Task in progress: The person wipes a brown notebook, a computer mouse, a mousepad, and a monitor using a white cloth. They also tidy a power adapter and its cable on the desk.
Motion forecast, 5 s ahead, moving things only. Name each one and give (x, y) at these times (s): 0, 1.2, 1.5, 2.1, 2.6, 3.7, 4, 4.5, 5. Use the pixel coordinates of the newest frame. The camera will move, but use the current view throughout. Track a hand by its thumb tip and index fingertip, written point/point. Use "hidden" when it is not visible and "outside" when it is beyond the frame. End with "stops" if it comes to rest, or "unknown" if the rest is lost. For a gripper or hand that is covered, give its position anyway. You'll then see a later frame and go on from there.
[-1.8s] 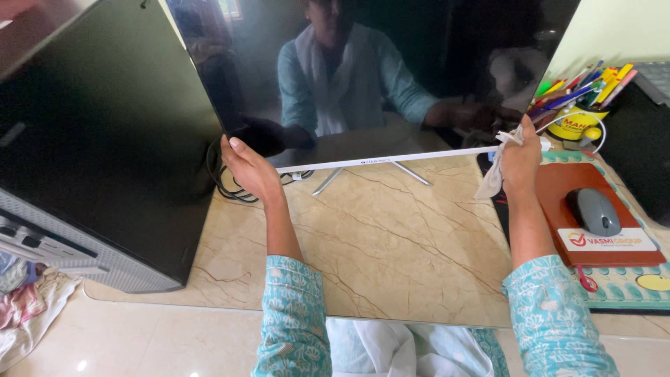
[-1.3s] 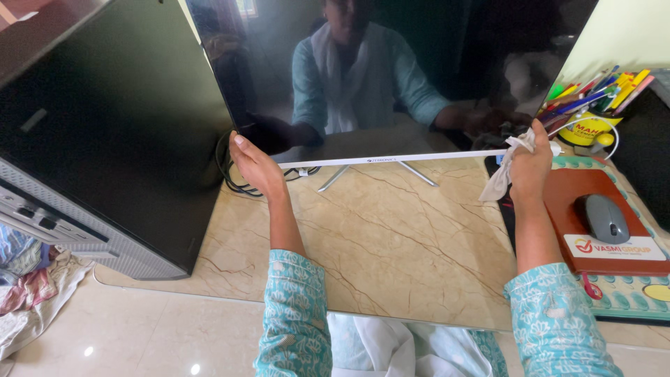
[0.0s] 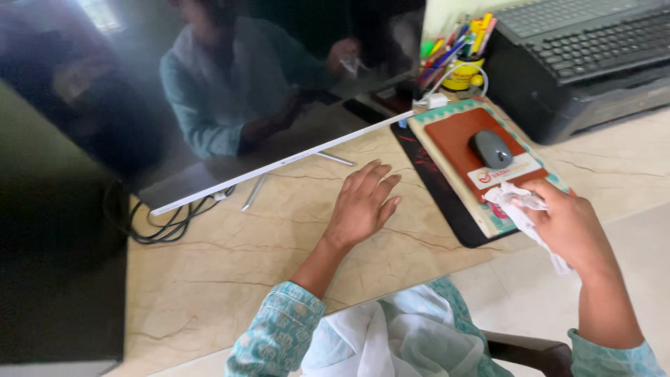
white cloth: (520, 213) (311, 9) (192, 3) (149, 150) (255, 47) (168, 180) (197, 173) (196, 189) (171, 178)
left hand: (397, 201)/(396, 178) (113, 186)/(115, 173) (109, 185)/(115, 171) (108, 186)/(114, 171) (108, 185)/(110, 173) (102, 201)/(125, 179) (104, 201)/(123, 183) (104, 208)/(126, 190) (110, 206)/(131, 186)
right hand: (521, 207)/(522, 190) (288, 43)/outside (173, 53)/outside (161, 178)/(131, 163) (267, 84)/(256, 56) (206, 198)/(178, 185) (231, 172)/(208, 161) (224, 186)/(195, 173) (172, 190)/(154, 183)

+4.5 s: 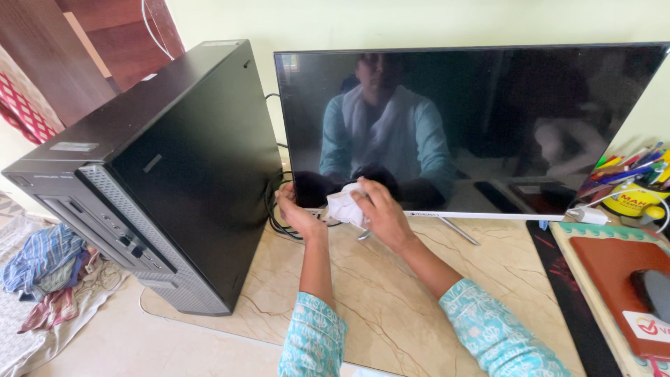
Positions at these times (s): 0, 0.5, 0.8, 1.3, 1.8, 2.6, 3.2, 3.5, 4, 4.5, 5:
white cloth: (347, 205) (333, 189) (306, 135) (373, 63) (409, 73) (492, 74) (550, 69) (577, 68) (551, 71) (456, 70) (342, 73)
left hand: (276, 192)/(295, 184) (280, 192)/(297, 183) (286, 190)/(294, 179) (290, 188)/(293, 179) (401, 64)/(398, 32) (425, 66)/(417, 60) (422, 66)/(413, 63) (422, 66)/(413, 64) (394, 61)/(378, 58) (287, 58)/(278, 50) (281, 146)/(286, 139)
right hand: (367, 211)/(353, 193) (329, 199)/(320, 188) (300, 146)/(291, 132) (395, 53)/(385, 35) (413, 69)/(404, 49) (522, 59)/(497, 48) (572, 60)/(553, 47) (610, 58)/(582, 45) (582, 59)/(556, 49) (478, 58)/(461, 47) (361, 57)/(349, 51)

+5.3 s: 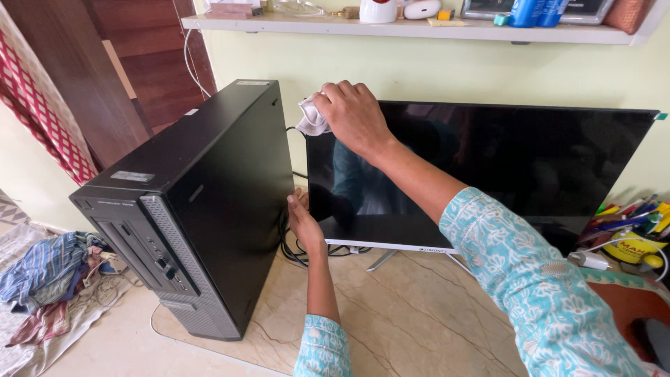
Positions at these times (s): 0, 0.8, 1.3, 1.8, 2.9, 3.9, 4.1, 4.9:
white cloth: (313, 116) (322, 136) (322, 184) (328, 211) (357, 233) (401, 242) (413, 238) (455, 243)
left hand: (288, 198)/(299, 189) (284, 207)/(312, 201) (281, 211)/(305, 201) (274, 210)/(309, 200) (316, 207)/(325, 210) (328, 245)/(324, 240) (352, 245)/(358, 236) (382, 247)/(402, 241)
right hand: (326, 108)/(322, 100) (307, 169)/(302, 159) (310, 211)/(302, 199) (315, 236)/(306, 225) (347, 254)/(338, 244) (390, 260)/(383, 251) (392, 260)/(388, 252) (434, 264)/(428, 254)

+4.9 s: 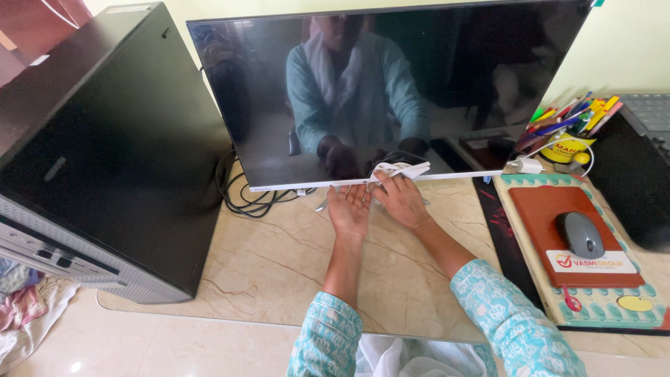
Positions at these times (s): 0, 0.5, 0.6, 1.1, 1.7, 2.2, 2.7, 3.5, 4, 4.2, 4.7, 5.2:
white cloth: (399, 171) (418, 174) (420, 174) (442, 171) (465, 172) (494, 176) (497, 173) (545, 95) (563, 41) (547, 67) (523, 125) (498, 121)
left hand: (329, 186)/(351, 176) (346, 185)/(369, 181) (353, 184)/(376, 179) (385, 182)/(401, 174) (407, 178)/(420, 173) (438, 180)/(446, 174) (452, 178)/(460, 175) (455, 178)/(463, 176) (454, 178)/(464, 175) (454, 177)/(464, 175) (449, 174)/(459, 171) (415, 174)/(426, 173)
right hand: (380, 195)/(373, 186) (399, 194)/(392, 183) (402, 194)/(395, 183) (422, 190)/(419, 178) (445, 185)/(443, 176) (484, 186)/(491, 168) (500, 178)/(510, 164) (561, 94)/(580, 65) (580, 26)/outside (558, 56)/(596, 23) (515, 130)/(534, 117) (474, 134)/(504, 110)

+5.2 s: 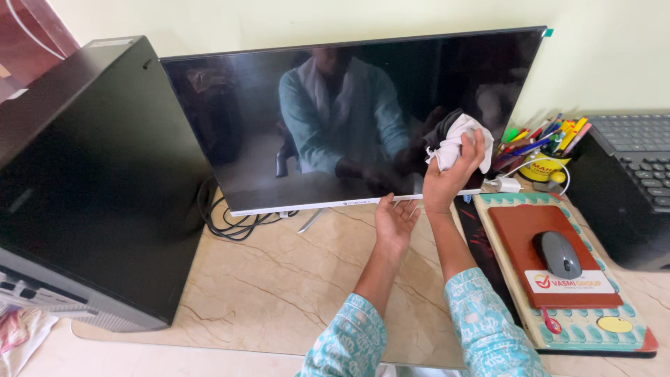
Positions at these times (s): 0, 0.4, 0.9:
white cloth: (461, 142) (393, 142) (308, 145)
left hand: (390, 193)/(402, 192) (308, 201)/(328, 196) (285, 211)/(311, 201)
right hand: (440, 155)/(465, 132) (368, 159)/(377, 141) (290, 175)/(280, 154)

